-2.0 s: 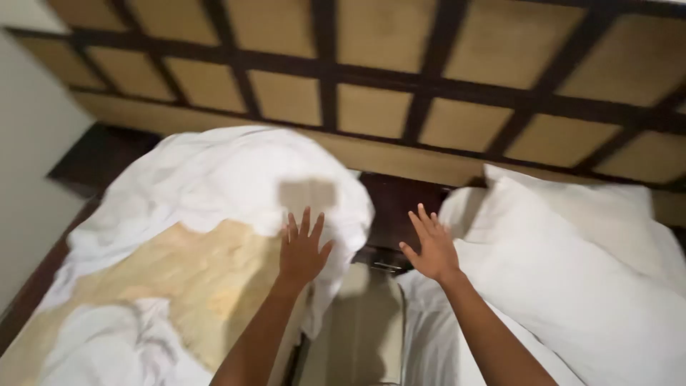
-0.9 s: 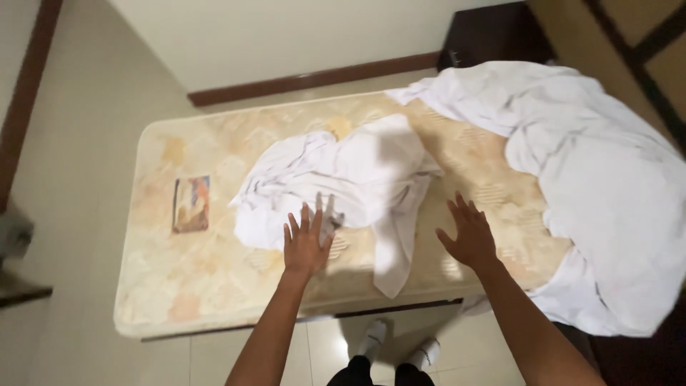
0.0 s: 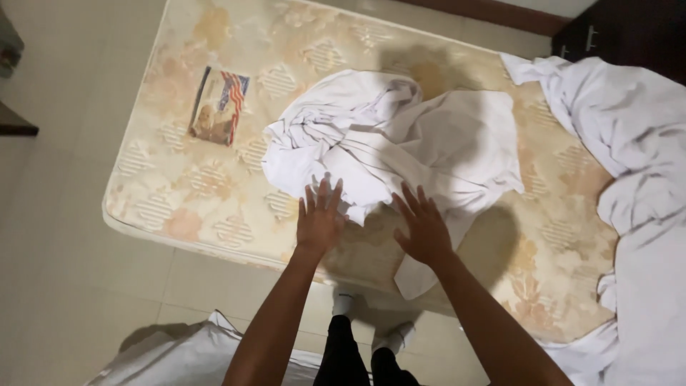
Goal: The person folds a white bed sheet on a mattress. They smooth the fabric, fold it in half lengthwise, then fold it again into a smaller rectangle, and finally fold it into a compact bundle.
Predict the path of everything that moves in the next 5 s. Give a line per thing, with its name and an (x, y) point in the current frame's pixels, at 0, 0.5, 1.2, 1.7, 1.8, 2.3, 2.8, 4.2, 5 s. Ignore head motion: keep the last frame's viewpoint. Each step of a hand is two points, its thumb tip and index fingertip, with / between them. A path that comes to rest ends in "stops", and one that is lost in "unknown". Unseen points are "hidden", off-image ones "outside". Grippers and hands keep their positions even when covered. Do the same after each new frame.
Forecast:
small crumpled white sheet: (388, 150) (388, 150) (381, 168) (382, 170) (382, 170) (377, 175) (384, 189) (379, 164) (385, 174)
left hand: (345, 218)/(338, 182) (349, 191)/(332, 167) (338, 198)/(328, 184) (337, 211)/(329, 190) (339, 213)/(329, 189) (335, 230)/(338, 203) (354, 252)/(352, 220) (348, 184)/(347, 163) (344, 193)/(344, 174)
right hand: (395, 231)/(394, 194) (355, 193)/(349, 168) (334, 211)/(336, 181) (350, 223)/(340, 192) (349, 219)/(341, 191) (357, 230)/(349, 205) (377, 251)/(367, 222) (352, 191)/(354, 167) (353, 201)/(352, 179)

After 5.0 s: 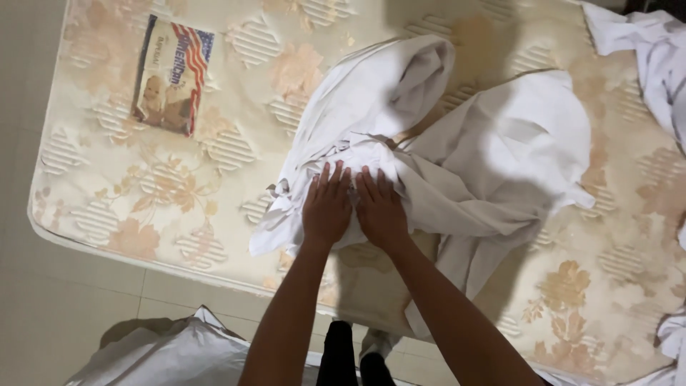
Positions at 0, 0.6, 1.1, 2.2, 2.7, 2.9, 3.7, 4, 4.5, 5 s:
small crumpled white sheet: (407, 166) (445, 173) (444, 151) (484, 145) (376, 166) (351, 155) (357, 136) (362, 139) (364, 143) (372, 141)
left hand: (347, 196)/(346, 169) (463, 223)/(467, 177) (483, 159)/(501, 116) (463, 186)/(478, 156) (278, 216)/(279, 191) (264, 224)/(249, 189) (337, 198)/(330, 165) (337, 236)/(336, 182) (323, 236)/(331, 181) (328, 220)/(333, 178)
right hand: (360, 206)/(359, 175) (469, 232)/(492, 195) (498, 179)/(529, 130) (514, 184)/(518, 147) (344, 224)/(336, 170) (310, 223)/(290, 175) (340, 236)/(337, 184) (350, 223)/(347, 185) (335, 248)/(332, 185) (341, 219)/(339, 180)

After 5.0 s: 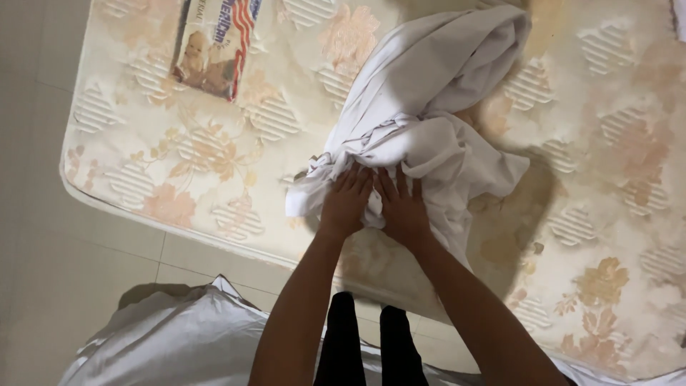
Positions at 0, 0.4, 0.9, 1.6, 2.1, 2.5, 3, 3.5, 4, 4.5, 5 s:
small crumpled white sheet: (416, 137) (419, 142) (426, 153) (562, 308) outside outside outside outside outside stops
left hand: (363, 217)/(371, 175) (368, 195)/(376, 173) (391, 208)/(395, 189) (548, 366)/(590, 352) outside outside outside outside outside outside outside
right hand: (377, 217)/(377, 176) (391, 205)/(382, 175) (418, 225)/(403, 192) outside/(599, 369) outside outside outside outside outside outside outside

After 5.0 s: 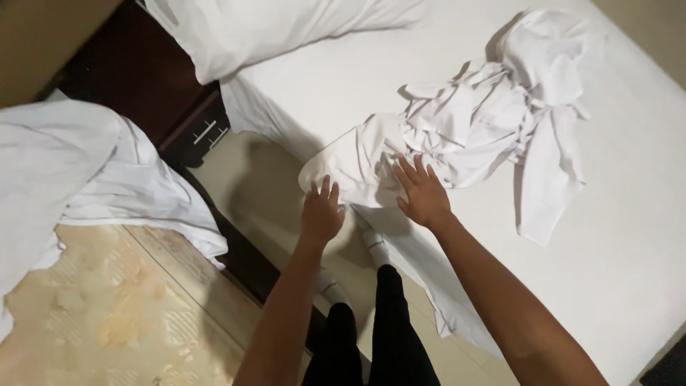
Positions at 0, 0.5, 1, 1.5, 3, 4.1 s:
small crumpled white sheet: (472, 129) (472, 129) (455, 166) (442, 173) (549, 290) (518, 269)
left hand: (343, 211)/(335, 183) (349, 212)/(348, 176) (348, 191)/(351, 180) (349, 200)/(352, 181) (492, 240)/(508, 224) (476, 273)/(487, 235)
right hand: (399, 202)/(396, 166) (370, 211)/(363, 170) (370, 203)/(359, 179) (355, 204)/(353, 174) (517, 265)/(517, 226) (536, 303)/(559, 268)

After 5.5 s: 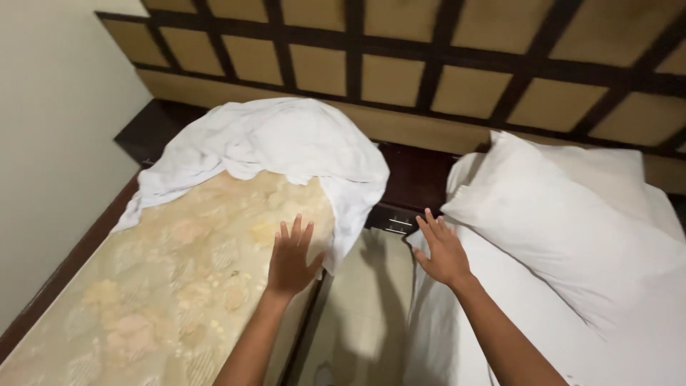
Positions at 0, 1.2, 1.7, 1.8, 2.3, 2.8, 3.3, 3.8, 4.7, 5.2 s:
large white bed sheet: (284, 145) (284, 145) (284, 145) (284, 145) (284, 145) (284, 145) (259, 144) (253, 139) (256, 152) (255, 152)
left hand: (323, 255)/(309, 223) (238, 212)/(223, 191) (253, 193)/(241, 181) (257, 194)/(246, 182) (280, 195)/(268, 184) (282, 184)/(280, 180) (276, 185)/(277, 178) (244, 210)/(246, 200) (198, 261)/(185, 244) (204, 255)/(204, 238)
right hand: (415, 250)/(420, 217) (320, 190)/(317, 164) (308, 174)/(304, 156) (308, 175)/(304, 159) (301, 182)/(297, 168) (300, 185)/(293, 170) (289, 181)/(283, 163) (265, 191)/(253, 181) (204, 253)/(187, 243) (223, 250)/(205, 227)

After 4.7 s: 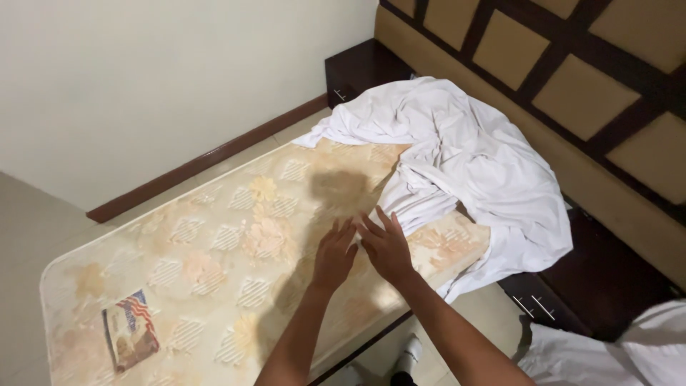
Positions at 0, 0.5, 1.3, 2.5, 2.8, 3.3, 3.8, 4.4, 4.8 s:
large white bed sheet: (456, 161) (456, 160) (463, 156) (446, 162) (442, 167) (444, 168) (435, 172) (424, 173) (425, 175)
left hand: (355, 247)/(355, 224) (363, 245)/(374, 230) (389, 254)/(377, 226) (299, 286)/(307, 262) (311, 274)/(315, 252) (313, 277)/(321, 261) (275, 299)/(286, 277) (267, 297)/(270, 259) (272, 298)/(286, 263)
right hand: (364, 242)/(357, 223) (381, 251)/(381, 219) (395, 247)/(386, 228) (369, 249)/(349, 228) (333, 262)/(312, 241) (341, 269)/(341, 226) (363, 261)/(353, 222) (324, 275)/(299, 246) (314, 277)/(287, 255)

